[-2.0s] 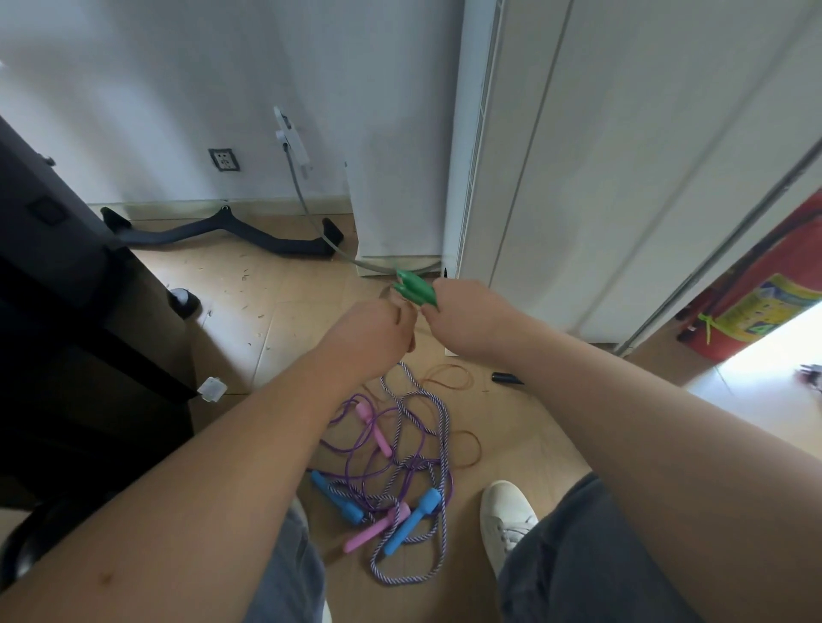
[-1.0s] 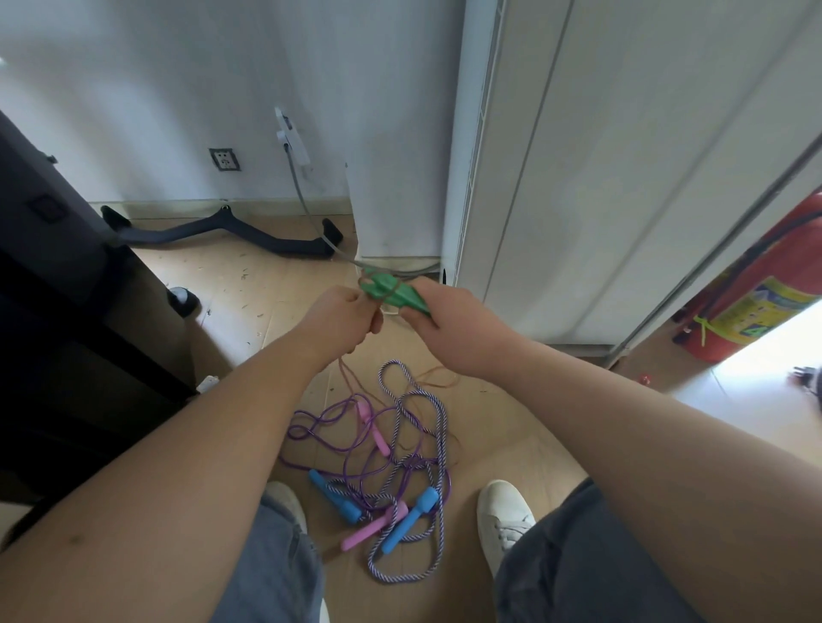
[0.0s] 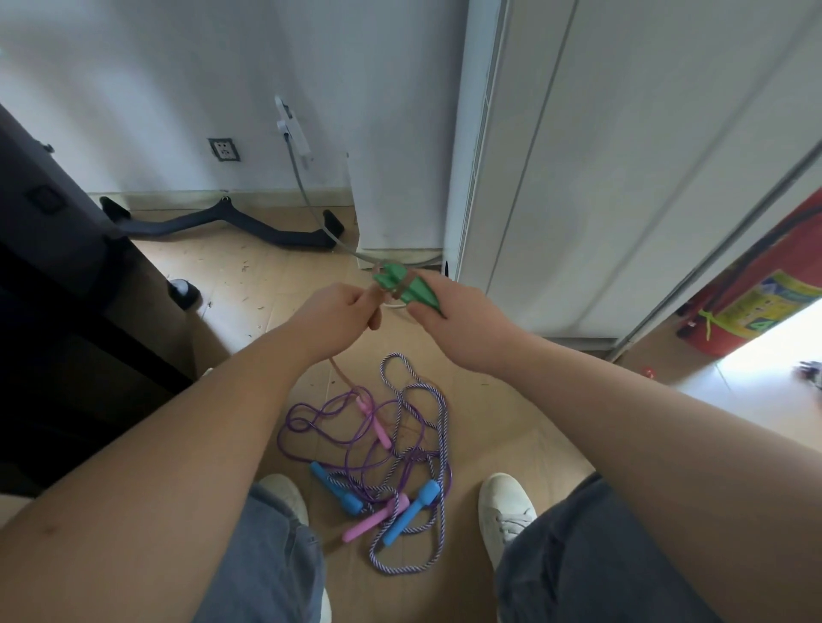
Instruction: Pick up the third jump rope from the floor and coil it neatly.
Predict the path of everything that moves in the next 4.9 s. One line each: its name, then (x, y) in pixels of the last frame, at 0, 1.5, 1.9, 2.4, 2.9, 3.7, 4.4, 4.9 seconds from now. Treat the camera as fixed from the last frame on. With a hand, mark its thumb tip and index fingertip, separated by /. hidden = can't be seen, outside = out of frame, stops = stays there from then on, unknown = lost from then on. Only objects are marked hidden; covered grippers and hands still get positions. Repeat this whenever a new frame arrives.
green-handled jump rope with reddish cord: (407, 285) (427, 338) (388, 339) (454, 270) (388, 335) (399, 363) (435, 290) (391, 353)
left hand: (385, 280)/(375, 330) (424, 317)/(380, 336) (386, 307)/(366, 326) (424, 312)/(411, 333) (402, 276)/(367, 314) (411, 292)/(383, 329) (415, 317)/(395, 346) (408, 298)/(383, 332)
right hand: (410, 301)/(401, 284) (430, 341)/(437, 342) (395, 355)/(402, 363) (456, 282)/(471, 294) (396, 352)/(397, 354) (409, 374)/(426, 381) (434, 302)/(442, 306) (404, 370)/(399, 383)

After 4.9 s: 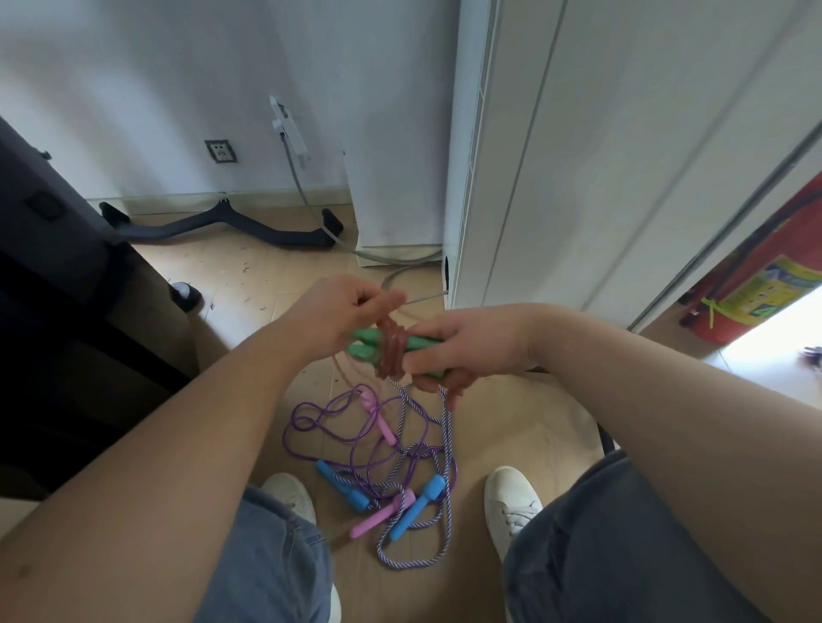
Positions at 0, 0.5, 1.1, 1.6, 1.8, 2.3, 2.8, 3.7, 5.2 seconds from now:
green-handled jump rope with reddish cord: (392, 349) (455, 276) (384, 363) (410, 272) (418, 274) (393, 286) (424, 291) (431, 322) (415, 305)
left hand: (407, 294)/(383, 329) (420, 310)/(409, 343) (406, 302)/(370, 332) (385, 267)/(395, 292) (382, 280)/(398, 292) (377, 261)/(386, 271) (400, 284)/(403, 259) (424, 289)/(405, 265) (406, 266)/(406, 245)
right hand: (405, 366)/(400, 378) (455, 289)/(466, 306) (394, 376)/(406, 379) (412, 290)/(409, 299) (421, 284)/(426, 289) (402, 324)/(411, 258) (404, 298)/(402, 268) (422, 277)/(415, 280) (432, 275)/(415, 269)

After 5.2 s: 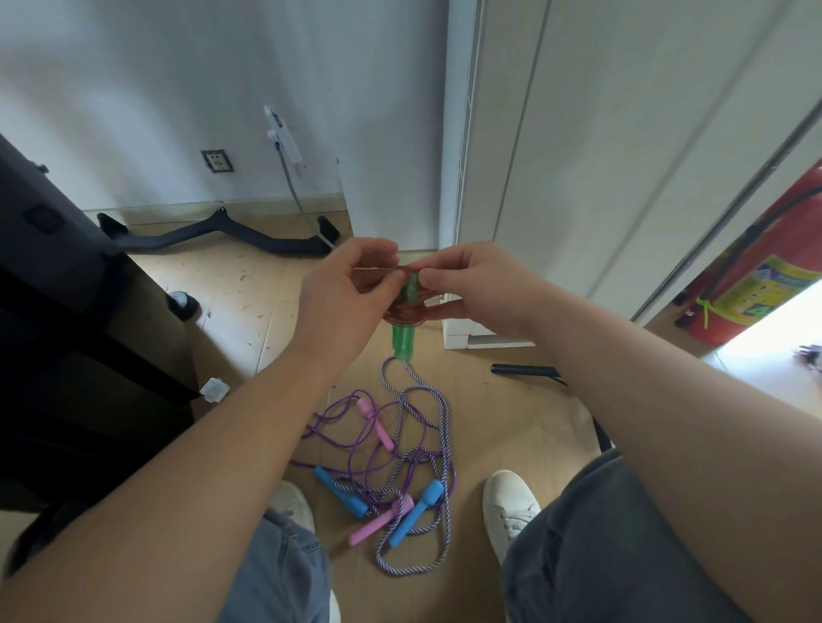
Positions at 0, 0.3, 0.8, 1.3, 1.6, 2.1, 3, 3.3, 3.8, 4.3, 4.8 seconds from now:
green-handled jump rope with reddish cord: (406, 311) (403, 308) (399, 313) (411, 330) (394, 341) (407, 321) (412, 309) (423, 318) (441, 362) (409, 370) (409, 399)
left hand: (396, 273)/(396, 251) (398, 267)/(398, 260) (390, 278)/(397, 266) (403, 289)/(409, 303) (385, 287)/(395, 309) (392, 281)/(404, 271) (366, 289)/(390, 282) (375, 300)/(396, 291) (412, 324)/(414, 308) (420, 317)/(422, 302) (476, 326)/(455, 316)
right hand: (422, 281)/(406, 275) (420, 280)/(417, 264) (418, 288)/(402, 280) (419, 295)/(400, 283) (387, 337)/(395, 288) (400, 308)/(400, 282) (390, 338)/(393, 309) (400, 345)/(406, 314) (404, 332)/(410, 326) (419, 312)/(423, 307) (433, 267)/(442, 285)

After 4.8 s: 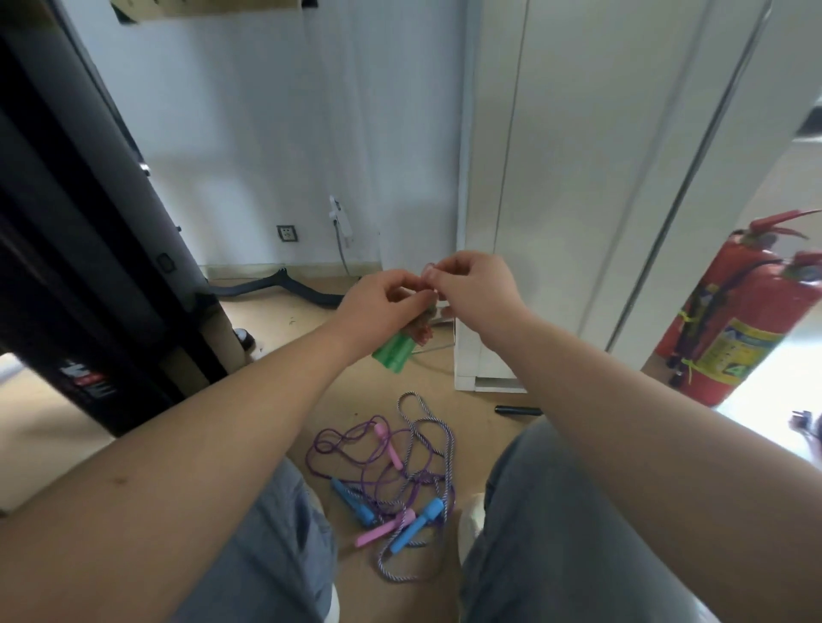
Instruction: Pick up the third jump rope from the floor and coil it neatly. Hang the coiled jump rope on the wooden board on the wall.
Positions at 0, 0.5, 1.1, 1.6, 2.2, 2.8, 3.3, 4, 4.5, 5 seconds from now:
green-handled jump rope with reddish cord: (406, 338) (411, 350) (371, 297) (327, 176) outside outside outside outside outside outside
left hand: (441, 290)/(434, 292) (435, 295)/(440, 303) (381, 254)/(378, 256) (322, 123)/(326, 130) outside outside outside outside outside outside
right hand: (424, 265)/(429, 276) (418, 271)/(419, 279) (374, 245)/(375, 248) (335, 122)/(332, 117) outside outside outside outside outside outside

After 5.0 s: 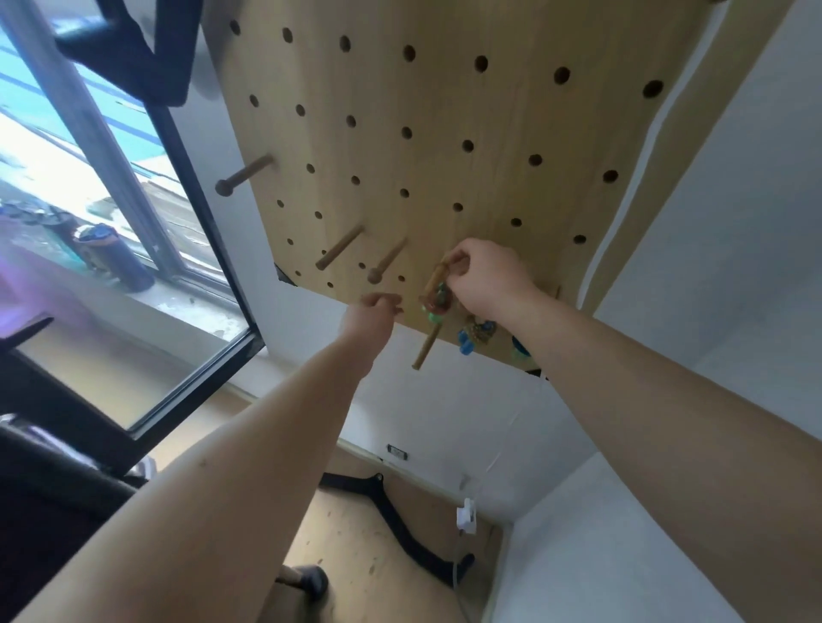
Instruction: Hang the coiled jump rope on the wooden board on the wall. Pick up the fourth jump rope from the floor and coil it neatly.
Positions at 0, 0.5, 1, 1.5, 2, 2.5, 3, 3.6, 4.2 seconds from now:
green-handled jump rope with reddish cord: (437, 302) (437, 322) (437, 322) hidden hidden hidden hidden hidden hidden
left hand: (387, 301)/(404, 298) (349, 520)/(383, 518) outside outside outside outside outside outside outside
right hand: (454, 270)/(449, 256) (406, 527)/(401, 488) outside outside outside outside outside outside outside

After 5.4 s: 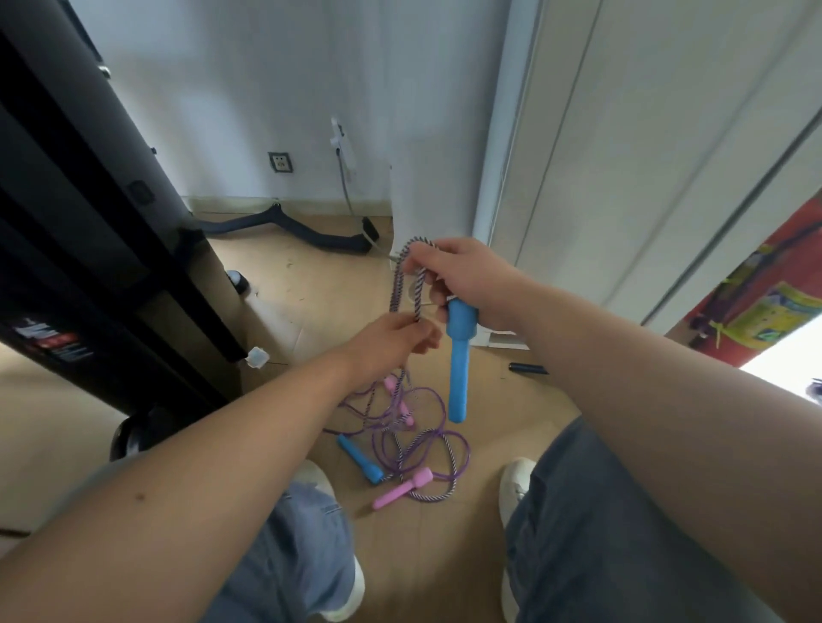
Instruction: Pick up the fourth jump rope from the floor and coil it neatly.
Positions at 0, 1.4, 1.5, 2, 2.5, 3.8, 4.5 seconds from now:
blue-handled jump rope with striped cord: (430, 340) (385, 295) (378, 288) (382, 272) (383, 286) (387, 288) (388, 278)
left hand: (425, 322)/(438, 334) (356, 260)/(367, 261) (352, 247)/(361, 248) (398, 328)/(419, 324) (350, 251)/(365, 254) (369, 268)/(369, 292) (393, 267)/(383, 302)
right hand: (410, 248)/(407, 274) (400, 299)/(388, 290) (386, 322)/(377, 317) (398, 232)/(385, 243) (388, 325)/(377, 325) (385, 285)/(386, 303) (388, 324)/(390, 326)

